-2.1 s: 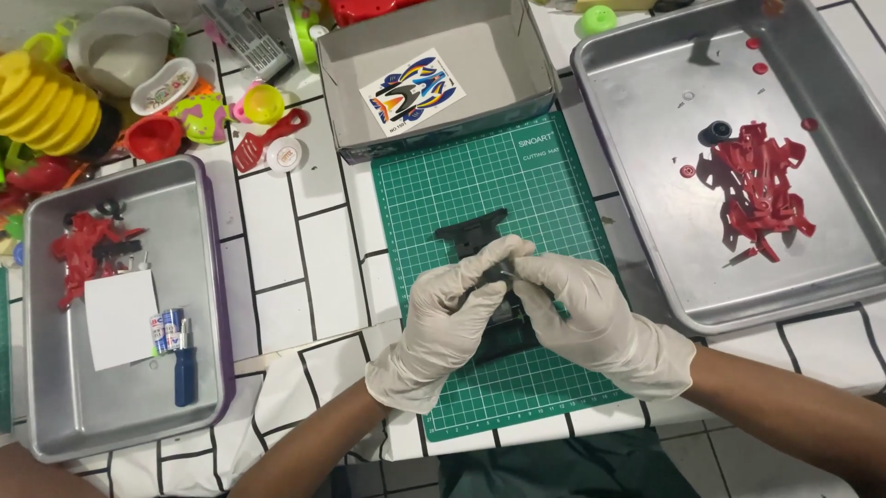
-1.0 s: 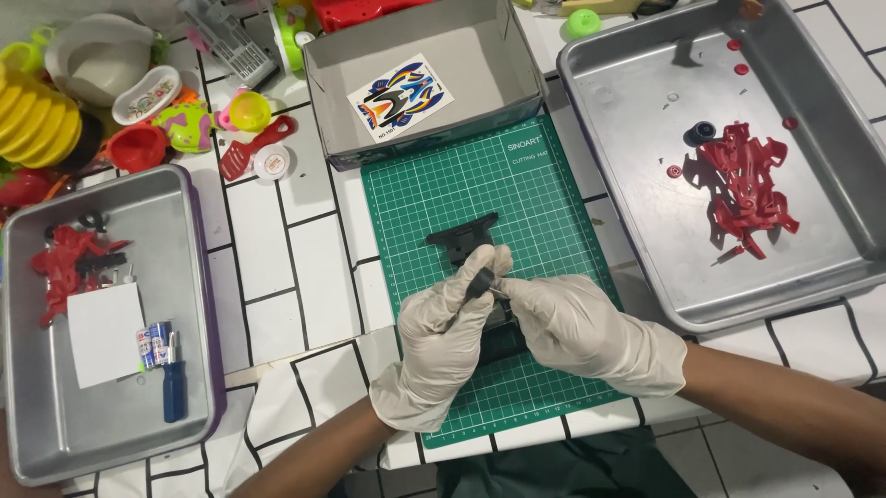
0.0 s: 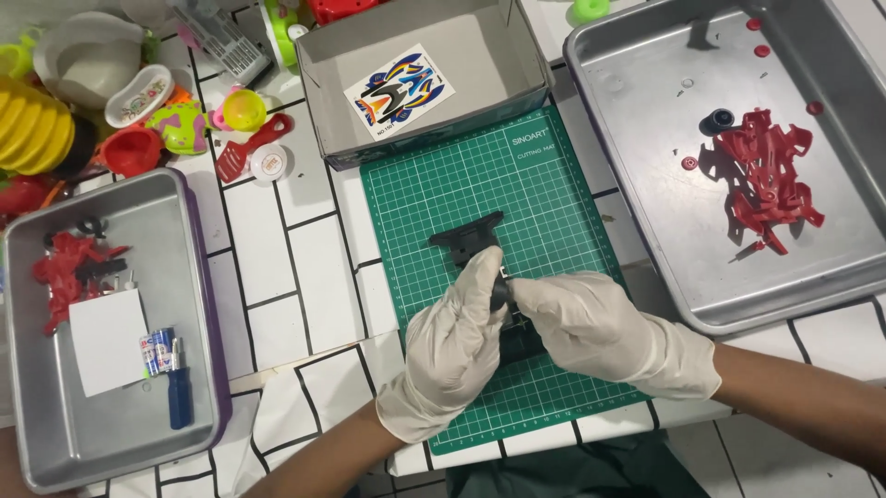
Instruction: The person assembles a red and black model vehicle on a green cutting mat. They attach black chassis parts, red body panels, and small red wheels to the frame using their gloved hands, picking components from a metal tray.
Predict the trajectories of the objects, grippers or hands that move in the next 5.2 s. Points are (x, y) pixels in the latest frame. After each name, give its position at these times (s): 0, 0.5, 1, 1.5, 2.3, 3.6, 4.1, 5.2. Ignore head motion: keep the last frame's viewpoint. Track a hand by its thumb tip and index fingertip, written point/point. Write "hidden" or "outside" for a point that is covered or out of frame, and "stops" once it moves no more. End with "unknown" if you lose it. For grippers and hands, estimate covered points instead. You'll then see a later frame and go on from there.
black model car chassis: (490, 293) (490, 293) (486, 282) (530, 308) (523, 306) (526, 308) (496, 273) (483, 297)
black wheel with metal axle: (498, 292) (535, 248) (603, 199) (575, 253) (576, 229) (556, 254) (543, 225) (534, 268)
left hand: (502, 295)/(487, 265) (519, 280)/(488, 222) (467, 255)/(450, 233) (499, 294)/(482, 271) (495, 277)/(479, 258) (502, 279)/(485, 261) (492, 258)/(475, 233) (469, 257)/(466, 263)
right hand: (540, 294)/(520, 280) (538, 270)/(543, 231) (591, 220)/(601, 178) (571, 273)/(570, 234) (579, 247)/(571, 214) (559, 273)/(550, 240) (538, 240)/(537, 200) (532, 277)/(536, 249)

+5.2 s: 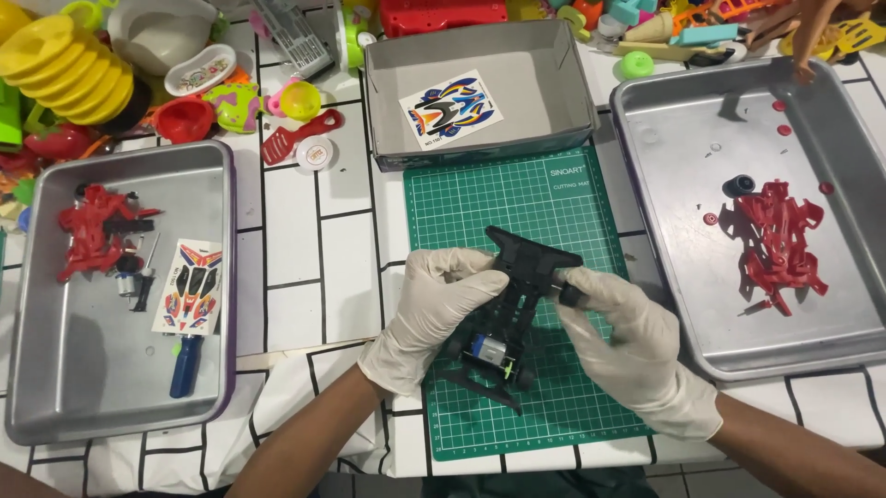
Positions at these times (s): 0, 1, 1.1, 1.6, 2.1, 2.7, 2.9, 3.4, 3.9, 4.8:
black model car chassis: (512, 315) (534, 308) (535, 310) (508, 265) (502, 268) (532, 302) (533, 317) (534, 326) (535, 317) (508, 302)
black wheel with metal axle: (569, 295) (574, 275) (575, 276) (554, 258) hidden hidden hidden hidden hidden hidden
black wheel: (742, 184) (742, 184) (742, 184) (742, 184) (742, 184) (748, 163) (612, 244) (559, 284) (554, 280) (554, 273)
left hand: (506, 275)/(501, 281) (547, 294)/(540, 288) (554, 301)/(532, 294) (531, 265)/(504, 245) (528, 302)/(487, 258) (532, 336)/(533, 274) (533, 347)/(536, 291) (539, 344)/(539, 299) (546, 335)/(541, 281) (473, 337)/(481, 260)
right hand: (563, 303)/(575, 276) (569, 280)/(566, 258) (575, 294)/(570, 270) (544, 277)/(545, 261) (655, 274)/(637, 266) (734, 172)/(751, 140) (602, 264)/(595, 237) (563, 292)/(557, 270) (566, 290)/(559, 268) (537, 348)/(544, 258)

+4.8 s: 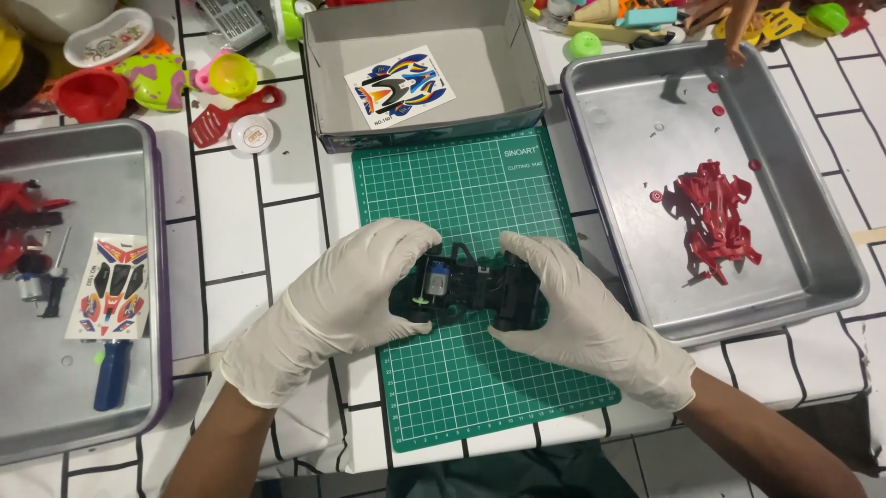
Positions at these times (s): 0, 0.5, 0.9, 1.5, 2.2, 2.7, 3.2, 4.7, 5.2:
black model car chassis: (467, 288) (467, 289) (458, 291) (450, 225) (522, 259) (494, 256) stops
red car body shell: (716, 216) (716, 216) (716, 216) (716, 216) (733, 209) (559, 288) (425, 235) (449, 298) (460, 259)
small red spoiler piece: (700, 277) (700, 277) (700, 277) (700, 277) (700, 277) (700, 277) (699, 270) (522, 270) (538, 285)
left hand: (433, 326)/(438, 246) (441, 330)/(439, 245) (444, 318)/(438, 249) (445, 285)/(386, 189) (528, 352)/(526, 315) (528, 307)/(535, 280) (462, 260)/(448, 228) (490, 303)/(488, 248) (506, 290)/(456, 231)
right hand: (497, 333)/(502, 242) (482, 331)/(485, 250) (473, 302)/(474, 271) (717, 199)/(734, 159) (753, 179)/(752, 165) (587, 384)/(583, 375) (707, 281)/(706, 274) (520, 286)/(539, 271) (492, 303)/(500, 263)

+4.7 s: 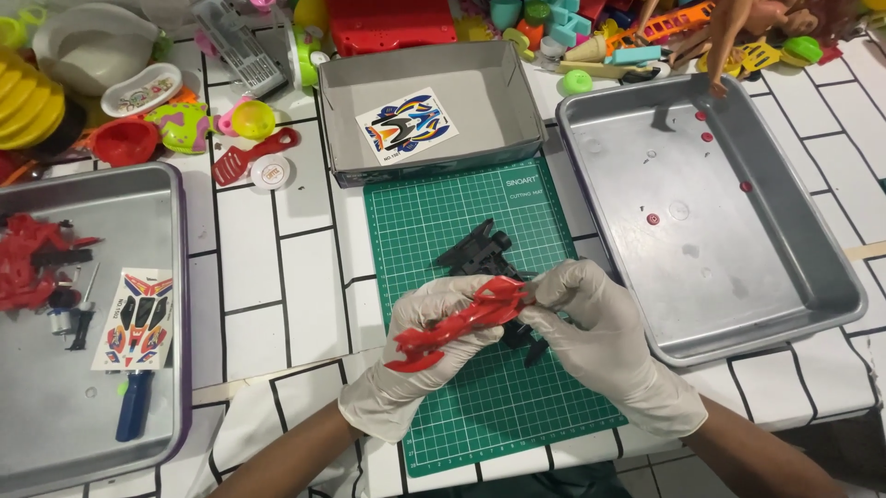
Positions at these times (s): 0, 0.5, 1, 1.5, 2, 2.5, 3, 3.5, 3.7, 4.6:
black model car chassis: (496, 277) (496, 277) (496, 277) (496, 277) (494, 297) (482, 279) (488, 278) (481, 273) (479, 270) (521, 297)
red car body shell: (460, 321) (470, 284) (492, 281) (513, 279) (501, 290) (505, 275) (494, 268) (486, 266) (484, 263) (517, 312)
small red spoiler piece: (529, 292) (544, 306) (560, 322) (576, 313) hidden hidden hidden hidden hidden hidden
left hand: (500, 325)/(496, 272) (515, 311)/(465, 257) (482, 301)/(442, 347) (499, 325)/(528, 305) (475, 288)/(459, 243) (459, 272)/(462, 219) (447, 244)/(468, 236) (433, 263)/(459, 226) (465, 258)/(468, 235) (521, 324)/(455, 224)
right hand: (528, 307)/(545, 293) (501, 325)/(507, 286) (512, 351)/(544, 293) (516, 313)/(514, 274) (547, 331)/(511, 286) (516, 319)/(518, 268) (512, 313)/(503, 259) (504, 315)/(499, 273) (497, 325)/(492, 265) (524, 327)/(527, 269)

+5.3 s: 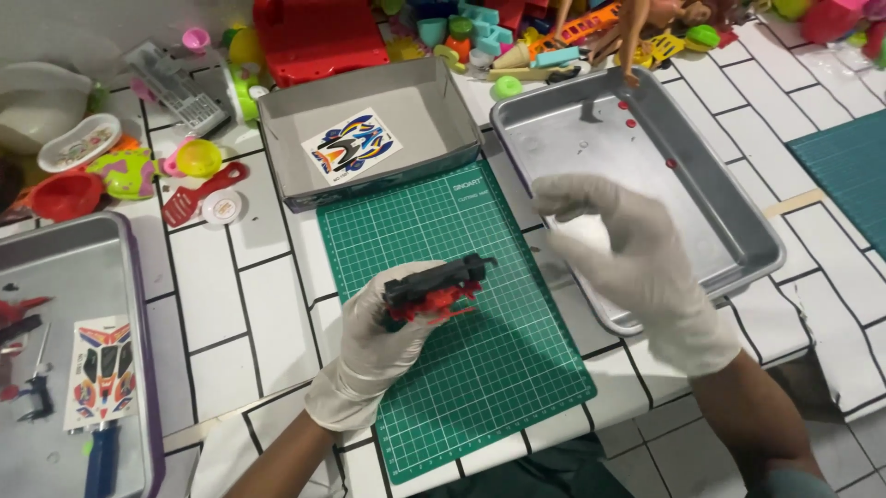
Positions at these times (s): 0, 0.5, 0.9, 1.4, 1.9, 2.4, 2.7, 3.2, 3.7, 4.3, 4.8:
black model car chassis: (436, 281) (407, 282) (426, 274) (419, 306) (418, 295) (418, 297) (419, 299) (422, 302) (434, 333) (439, 319) (437, 317)
red car body shell: (436, 302) (412, 306) (426, 278) (416, 304) (422, 296) (424, 297) (425, 297) (429, 303) (440, 333) (443, 323) (443, 320)
small red roller wheel: hidden hidden (609, 199) (558, 241) (495, 293) (487, 297) (485, 299) (487, 302) (483, 379) (468, 378) (463, 378)
small red roller wheel: (670, 163) (670, 163) (670, 163) (670, 163) (670, 163) (670, 163) (670, 163) (670, 163) (670, 163) (668, 157) (509, 303)
left hand: (440, 319)/(424, 280) (424, 301)/(421, 273) (452, 278)/(434, 264) (434, 309)/(409, 268) (449, 327)/(422, 254) (443, 325)/(424, 258) (444, 326)/(425, 258) (436, 350)/(428, 260) (426, 370)/(471, 294) (463, 390)/(464, 281) (464, 368)/(461, 283)
right hand: (546, 242)/(536, 190) (615, 211)/(591, 213) (609, 214)/(600, 198) (619, 206)/(603, 199) (495, 304)/(483, 275) (490, 307)/(481, 281) (491, 309)/(478, 284) (544, 316)/(542, 294) (701, 135)/(674, 132) (680, 157)/(661, 153) (515, 315)/(508, 298)

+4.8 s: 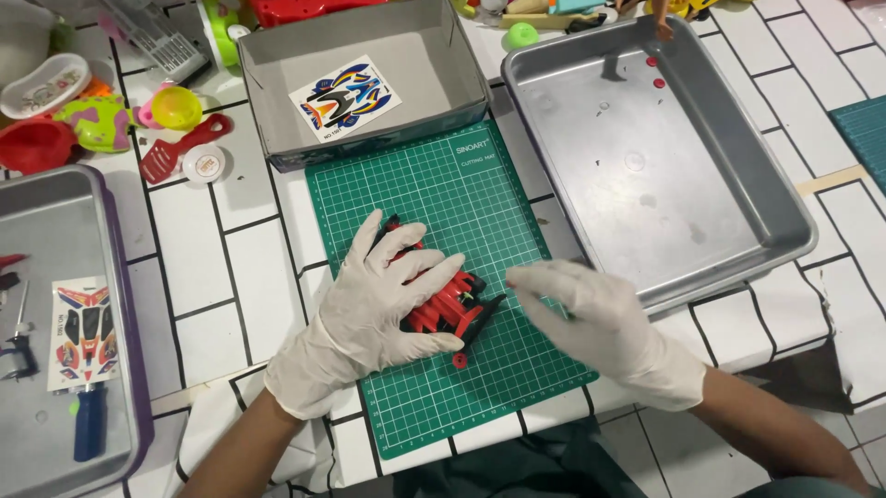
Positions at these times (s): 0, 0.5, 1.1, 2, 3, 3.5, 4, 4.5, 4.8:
small red roller wheel: (511, 282) (503, 295) stops
right hand: (516, 295)/(509, 278) (508, 305)/(503, 264) (503, 301)/(496, 278) (509, 317)/(510, 272) (501, 318)/(514, 264) (512, 298)/(504, 270) (511, 298)/(501, 279) (537, 294)/(510, 283) (540, 294)/(508, 288)

